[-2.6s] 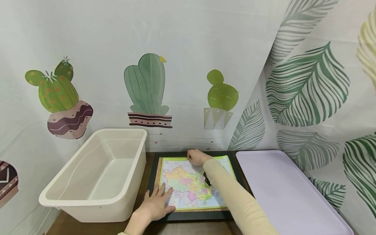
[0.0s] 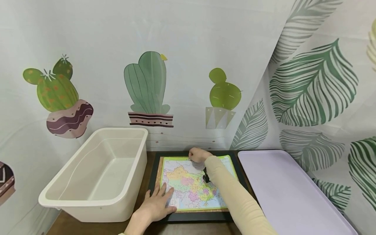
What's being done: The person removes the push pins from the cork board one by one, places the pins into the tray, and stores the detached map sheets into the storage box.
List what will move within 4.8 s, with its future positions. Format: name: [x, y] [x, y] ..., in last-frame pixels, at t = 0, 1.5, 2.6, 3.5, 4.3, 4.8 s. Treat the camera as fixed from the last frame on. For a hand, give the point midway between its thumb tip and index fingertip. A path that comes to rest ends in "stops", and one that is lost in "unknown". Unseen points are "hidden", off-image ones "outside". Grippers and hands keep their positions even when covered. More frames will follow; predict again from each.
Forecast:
small push pin: [190, 159] [190, 157] [217, 155] [239, 162] [262, 169] [266, 173]
right hand: [190, 159] [191, 156] [219, 155] [241, 162] [264, 169] [268, 173]

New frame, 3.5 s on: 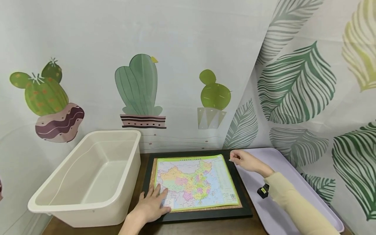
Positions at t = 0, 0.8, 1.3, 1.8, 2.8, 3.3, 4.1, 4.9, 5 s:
small push pin: [230, 160] [252, 166] [257, 170] [262, 174] stops
right hand: [233, 160] [254, 166] [259, 170] [264, 174] [266, 176] [264, 173] [253, 167] [230, 164] [229, 164]

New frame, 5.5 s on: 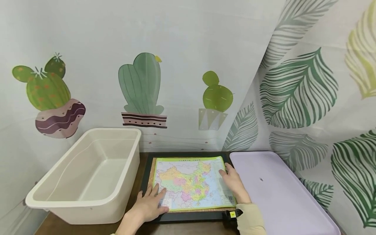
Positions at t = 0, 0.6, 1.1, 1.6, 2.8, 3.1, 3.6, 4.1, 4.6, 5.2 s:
green-bordered map sheet: [191, 183] [192, 182] [192, 182] [191, 181] [197, 174] [198, 172] [198, 167] [197, 161] [188, 157] [180, 155]
right hand: [225, 166] [230, 166] [227, 168] [227, 167] [233, 162] [236, 161] [238, 158] [239, 156] [234, 155] [226, 154]

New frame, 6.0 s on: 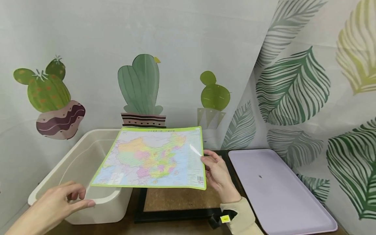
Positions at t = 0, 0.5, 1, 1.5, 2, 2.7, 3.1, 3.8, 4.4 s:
green-bordered map sheet: [156, 157] [144, 156] [131, 154] [121, 156] [121, 162] [117, 169] [115, 172] [113, 175] [113, 176]
right hand: [202, 155] [189, 147] [171, 139] [157, 136] [149, 136] [138, 144] [135, 144] [132, 144] [144, 150]

